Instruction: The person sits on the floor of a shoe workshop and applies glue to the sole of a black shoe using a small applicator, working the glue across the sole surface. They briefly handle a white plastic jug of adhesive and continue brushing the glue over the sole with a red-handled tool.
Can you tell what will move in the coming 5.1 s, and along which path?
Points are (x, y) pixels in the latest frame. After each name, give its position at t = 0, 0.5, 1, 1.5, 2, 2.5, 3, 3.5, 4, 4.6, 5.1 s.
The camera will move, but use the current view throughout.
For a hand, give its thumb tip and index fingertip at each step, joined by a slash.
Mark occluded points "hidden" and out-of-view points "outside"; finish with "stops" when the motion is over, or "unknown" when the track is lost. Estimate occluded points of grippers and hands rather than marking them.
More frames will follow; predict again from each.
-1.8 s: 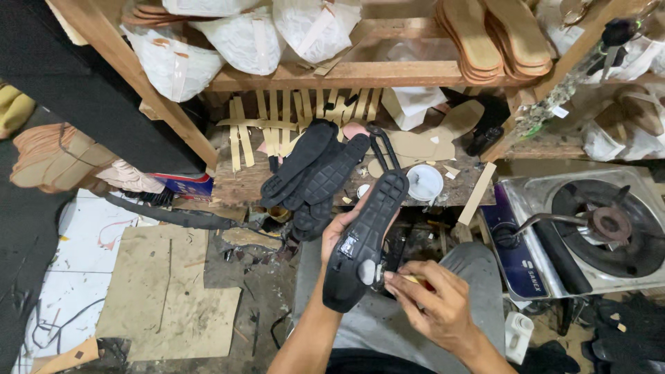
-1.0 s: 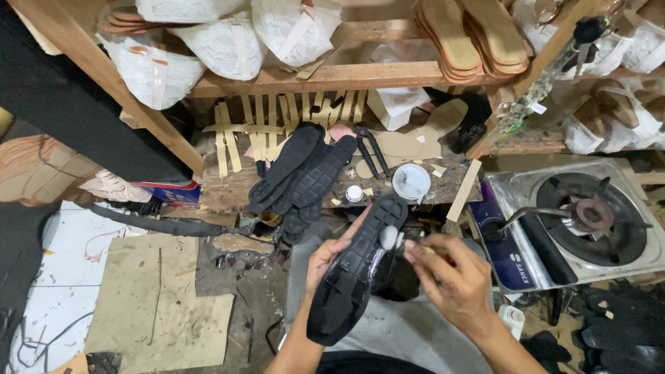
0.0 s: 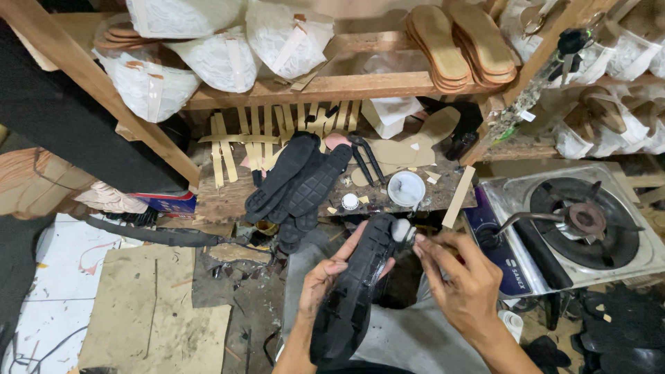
black rubber shoe sole: (353, 291) (354, 293) (347, 288) (355, 294) (344, 286) (329, 303) (348, 282) (356, 278) (354, 282) (349, 278) (340, 262)
glue brush with yellow and red handle: (428, 243) (412, 235) (415, 253) (404, 236) (378, 282) (426, 187) (390, 249) (391, 252) (390, 260) (369, 290) (372, 309)
left hand: (342, 266)/(371, 224) (337, 272)/(365, 230) (334, 269)/(361, 224) (338, 269)/(367, 231) (323, 263)/(350, 226) (316, 274)/(336, 254) (327, 268)/(354, 231) (306, 252)/(358, 231) (304, 256)/(361, 235) (297, 251)/(354, 229) (297, 245)/(341, 216)
right hand: (419, 251)/(421, 238) (403, 247)/(405, 234) (406, 252)/(408, 240) (387, 258)/(389, 245) (379, 276)/(374, 263) (415, 191)/(415, 189) (383, 253)/(383, 240) (375, 271)/(380, 259) (386, 263)/(387, 249) (366, 286)/(366, 277) (362, 314)/(358, 304)

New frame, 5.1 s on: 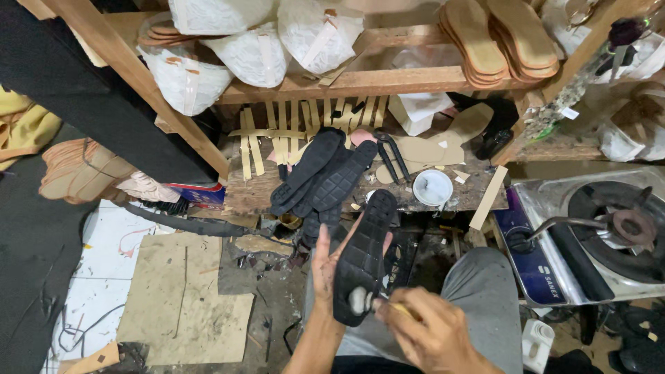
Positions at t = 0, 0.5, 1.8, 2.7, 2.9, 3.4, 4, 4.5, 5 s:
black rubber shoe sole: (364, 259) (369, 258) (375, 258) (368, 244) (372, 244) (346, 217) (348, 219) (342, 218) (358, 277)
glue brush with yellow and red handle: (395, 308) (400, 278) (392, 264) (384, 297) (388, 269) (379, 314) (372, 304) (403, 281) (415, 280)
left hand: (321, 239)/(366, 213) (326, 226)/(375, 214) (320, 227)/(386, 212) (323, 221)/(372, 207) (323, 220)/(372, 205) (300, 215)/(345, 189) (300, 214)/(342, 183) (296, 209)/(345, 184) (327, 219)/(375, 202)
right hand: (384, 311)/(381, 301) (393, 294)/(389, 282) (378, 283)/(379, 271) (376, 301)/(370, 289) (376, 279)/(377, 269) (376, 311)/(375, 300) (371, 305)/(371, 297) (398, 293)/(398, 281) (409, 287)/(411, 275)

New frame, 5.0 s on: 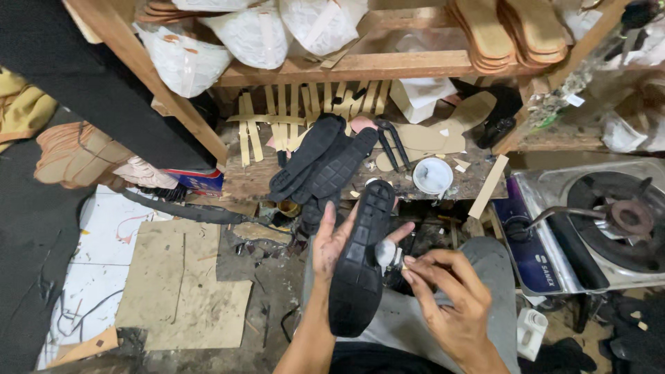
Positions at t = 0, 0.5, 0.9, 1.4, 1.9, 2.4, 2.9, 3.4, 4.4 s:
black rubber shoe sole: (359, 260) (378, 276) (375, 269) (497, 311) outside outside outside outside hidden
glue brush with yellow and red handle: (416, 265) (425, 227) (416, 266) (478, 312) outside outside (514, 237) (486, 182) (486, 182)
white plastic jug: (530, 333) (530, 333) (530, 333) (530, 333) (530, 333) (530, 333) (530, 333) (530, 333) (552, 362)
small translucent jug cap: hidden hidden hidden (547, 326) (547, 326) (547, 326) (547, 326) (547, 326) (567, 332)
left hand: (328, 203)/(377, 188) (329, 224)/(388, 209) (334, 222)/(375, 209) (442, 256)/(461, 257) (398, 237)/(406, 226) (373, 251)/(386, 238) (366, 248)/(387, 233) (353, 233)/(373, 225) (598, 346)/(610, 332)
right hand: (409, 272)/(412, 260) (414, 240)/(419, 232) (402, 283)/(408, 250) (491, 306)/(468, 284) outside outside (540, 243)/(551, 234) (526, 233)/(547, 223) outside/(593, 370)

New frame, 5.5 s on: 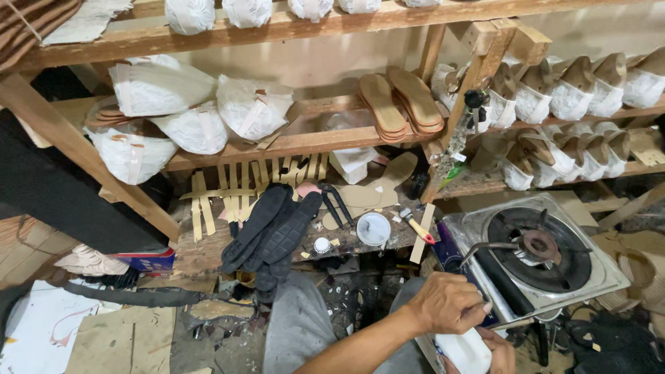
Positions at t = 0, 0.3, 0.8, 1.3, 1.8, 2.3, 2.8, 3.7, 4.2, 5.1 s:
white plastic jug: (460, 350) (464, 350) (431, 283) (414, 254) (414, 251) (413, 250) (412, 249) (392, 246) (377, 252) (375, 251)
small translucent jug cap: hidden hidden (380, 257) (311, 326) (302, 332) (302, 333) (305, 331) (348, 229) (342, 216) hidden
left hand: (487, 308)/(466, 310) (458, 318)/(456, 309) (375, 254)/(379, 254) (294, 317)/(300, 315) (282, 324)/(289, 319) (281, 325)/(291, 319) (284, 325)/(295, 320) (337, 234)/(338, 228) (347, 225)/(343, 197) (336, 240)/(356, 216)
right hand: (442, 342)/(473, 331) (444, 352)/(483, 329) (424, 294)/(453, 268) (404, 261)/(418, 228) (403, 258)/(410, 220) (403, 256)/(406, 215) (402, 258)/(406, 216) (388, 258)/(402, 222) (372, 268)/(386, 232) (371, 266)/(387, 230)

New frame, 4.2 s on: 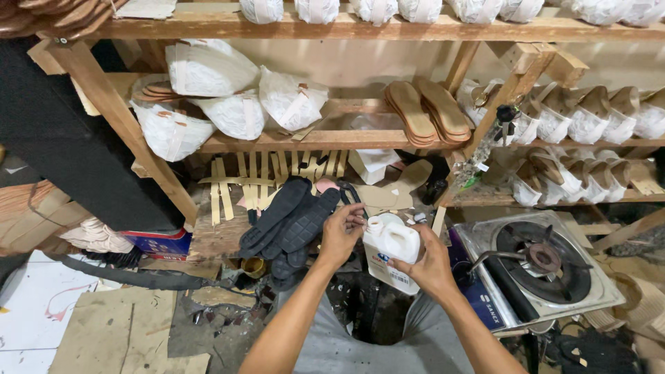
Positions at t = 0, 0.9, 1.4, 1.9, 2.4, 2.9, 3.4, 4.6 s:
white plastic jug: (392, 251) (393, 250) (393, 261) (382, 231) (371, 227) (370, 227) (370, 226) outside
small translucent jug cap: (363, 214) hidden hidden hidden hidden hidden hidden outside
left hand: (372, 222)/(371, 195) (359, 235)/(381, 214) (359, 245)/(375, 223) (360, 211)/(370, 183) (365, 179)/(368, 176) (370, 179)/(367, 173) (374, 171)/(357, 165) (218, 243)/(242, 237)
right hand: (390, 265)/(406, 232) (390, 263)/(408, 231) (387, 271)/(403, 238) (370, 242)/(394, 219) (356, 233)/(381, 211) (354, 230)/(381, 210) (353, 227)/(380, 209) outside

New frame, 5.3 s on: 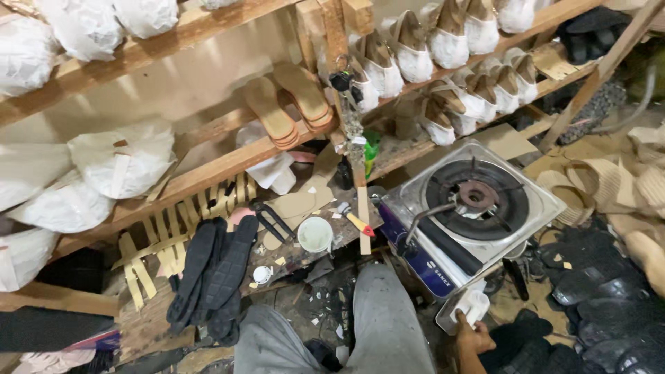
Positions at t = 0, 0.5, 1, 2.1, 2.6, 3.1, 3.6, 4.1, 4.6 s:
glue brush with yellow and red handle: (356, 221) (356, 221) (356, 221) (362, 206) (358, 217) (329, 223) (328, 219) (298, 284) (291, 291)
black rubber shoe sole: (230, 263) (230, 263) (230, 263) (218, 290) (253, 364) (274, 363) (275, 351) (288, 298) (289, 292)
left hand: (151, 356)/(173, 338) (169, 373)/(181, 361) outside (188, 276)/(193, 256) (212, 363)/(227, 327) (232, 359)/(246, 325) (235, 347)/(242, 314) (252, 295)/(256, 265) (250, 292)/(255, 261)
right hand: (456, 287)/(476, 305) (439, 309)/(457, 318) (447, 267)/(456, 262) (335, 208)/(339, 198) (342, 208)/(334, 213) (304, 233)/(310, 223) (305, 229)/(312, 221) (269, 304)/(271, 292) (260, 317)/(261, 305)

